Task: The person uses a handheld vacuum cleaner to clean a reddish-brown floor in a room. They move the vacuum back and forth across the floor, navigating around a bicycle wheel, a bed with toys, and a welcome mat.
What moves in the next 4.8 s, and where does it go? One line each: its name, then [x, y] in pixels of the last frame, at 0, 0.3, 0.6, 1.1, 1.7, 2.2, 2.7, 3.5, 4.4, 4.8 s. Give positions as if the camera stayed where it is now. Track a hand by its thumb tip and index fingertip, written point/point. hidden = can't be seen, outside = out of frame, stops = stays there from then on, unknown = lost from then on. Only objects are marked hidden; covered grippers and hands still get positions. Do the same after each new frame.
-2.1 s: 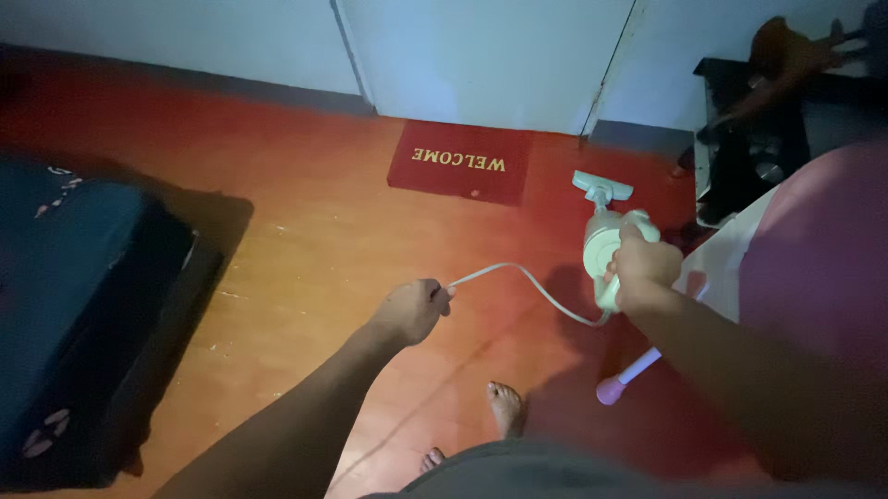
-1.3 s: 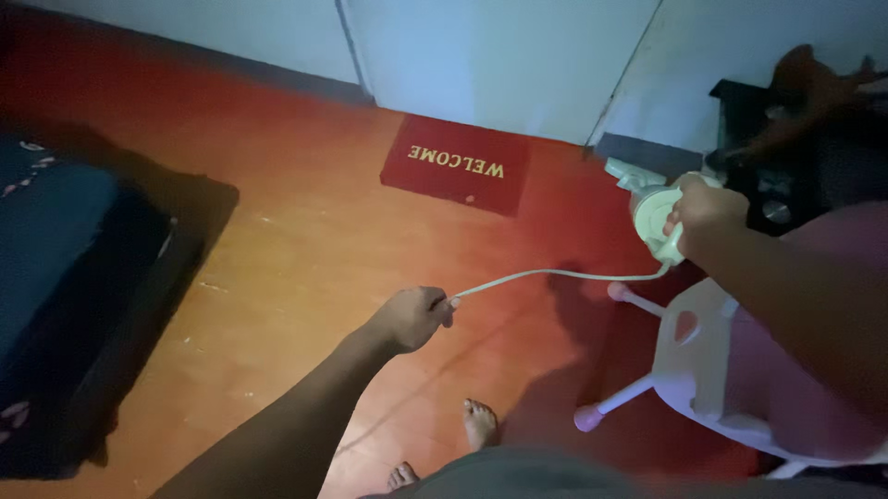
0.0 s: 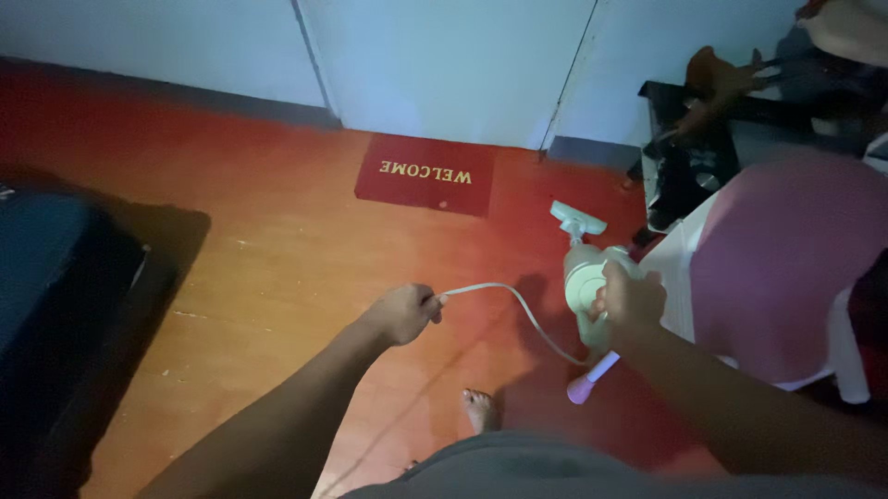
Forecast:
mint green stick vacuum cleaner: [590, 280] [580, 286] [571, 296] [547, 303] [558, 304] [528, 380] [512, 357] [483, 360] [516, 456] [573, 465]
white vacuum power cord: [506, 287] [506, 288] [502, 299] [492, 295] [493, 303] [471, 363] [452, 369] [436, 373] [472, 424] [522, 445]
left hand: [444, 298]/[430, 321] [447, 300]/[433, 321] [447, 306]/[434, 326] [434, 306]/[422, 325] [435, 322]/[424, 342] [413, 376]/[403, 395] [393, 398]/[383, 416] [372, 397]/[364, 416] [426, 436]/[413, 454] [467, 445]/[451, 461]
right hand: [610, 264]/[620, 273] [595, 307]/[603, 289] [590, 289]/[588, 310] [555, 270]/[559, 290] [565, 277]/[574, 286] [546, 374]/[548, 387] [530, 349]/[537, 360] [504, 357]/[513, 369] [544, 466]/[545, 475] [621, 494]/outside

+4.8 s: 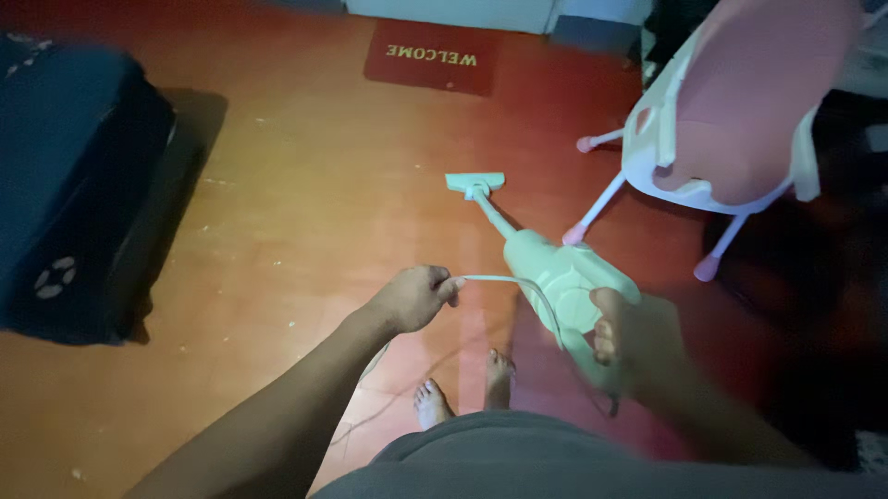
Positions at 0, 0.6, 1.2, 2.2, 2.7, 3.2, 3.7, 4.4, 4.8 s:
mint green stick vacuum cleaner: [555, 283] [607, 225] [603, 227] [560, 273] [555, 223] [563, 287] [500, 256] [507, 242] [522, 240]
white vacuum power cord: [511, 280] [544, 220] [540, 225] [515, 290] [512, 264] [510, 309] [466, 278] [473, 278] [486, 295]
left hand: [461, 281]/[447, 303] [492, 238]/[479, 261] [491, 237]/[479, 261] [465, 293]/[454, 312] [464, 300]/[460, 320] [468, 320]/[460, 339] [433, 312]/[430, 331] [436, 320]/[436, 339] [444, 343]/[439, 354]
right hand: [597, 298]/[596, 313] [630, 210]/[629, 222] [630, 217]/[628, 232] [603, 290]/[611, 308] [586, 219]/[593, 225] [619, 299]/[619, 308] [518, 254]/[525, 257] [528, 233]/[540, 243] [547, 226]/[565, 237]

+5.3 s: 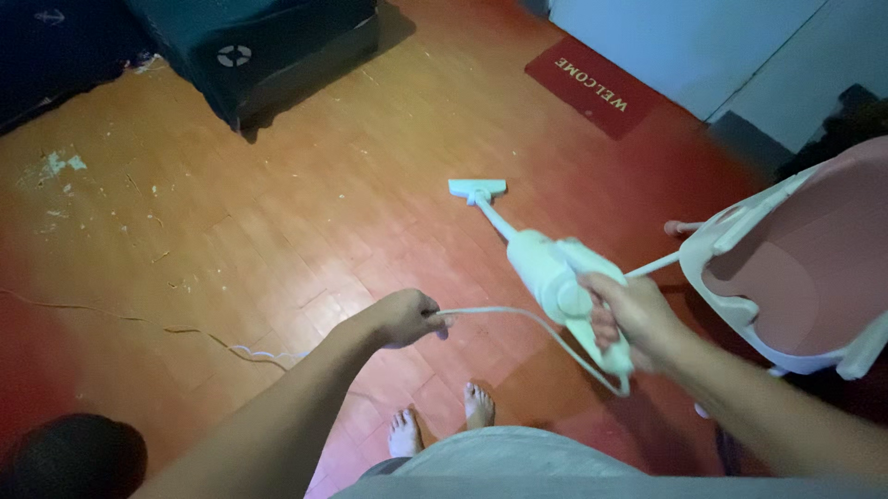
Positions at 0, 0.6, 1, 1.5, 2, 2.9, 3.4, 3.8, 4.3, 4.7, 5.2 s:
mint green stick vacuum cleaner: [548, 273] [512, 270] [512, 228] [522, 171] [543, 101] [523, 18] outside outside outside outside outside
white vacuum power cord: [502, 309] [470, 303] [478, 266] [488, 203] [512, 132] [493, 40] [477, 3] outside outside outside outside
left hand: [449, 324]/[439, 335] [431, 311]/[416, 336] [434, 285]/[422, 311] [446, 217]/[437, 245] [471, 147]/[461, 176] [451, 45]/[440, 73] [439, 9]/[430, 37] outside/[446, 17] outside/[484, 9] outside/[465, 2] outside
right hand: [583, 279]/[602, 300] [534, 274]/[550, 290] [540, 226]/[553, 237] [543, 165]/[555, 177] [563, 89]/[573, 102] [545, 7]/[553, 19] outside outside outside outside outside

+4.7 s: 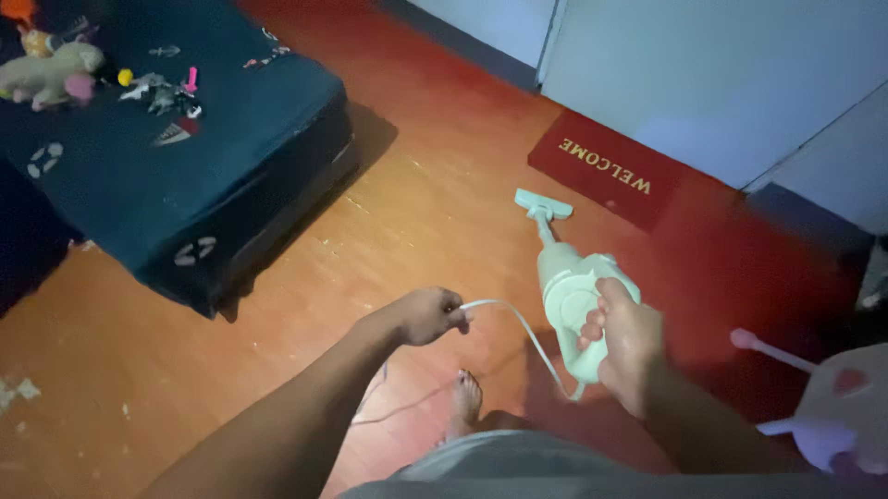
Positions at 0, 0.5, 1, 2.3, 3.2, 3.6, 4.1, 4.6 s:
mint green stick vacuum cleaner: [573, 291] [470, 236] [448, 251] [530, 175] [574, 116] [597, 85] [621, 57] [674, 39]
white vacuum power cord: [506, 305] [417, 255] [378, 245] [457, 222] [484, 160] [502, 135] [518, 94] [578, 104]
left hand: [471, 319]/[461, 331] [382, 265]/[375, 282] [345, 253]/[338, 264] [471, 205]/[472, 212] [502, 112]/[514, 129] [542, 92]/[556, 102] [573, 70]/[593, 84] [646, 50]/[661, 63]
right hand: [598, 284]/[604, 302] [489, 228]/[490, 244] [475, 242]/[471, 260] [556, 176]/[549, 189] [602, 108]/[594, 120] [615, 84]/[608, 95] [635, 60]/[621, 67] [688, 43]/[676, 56]

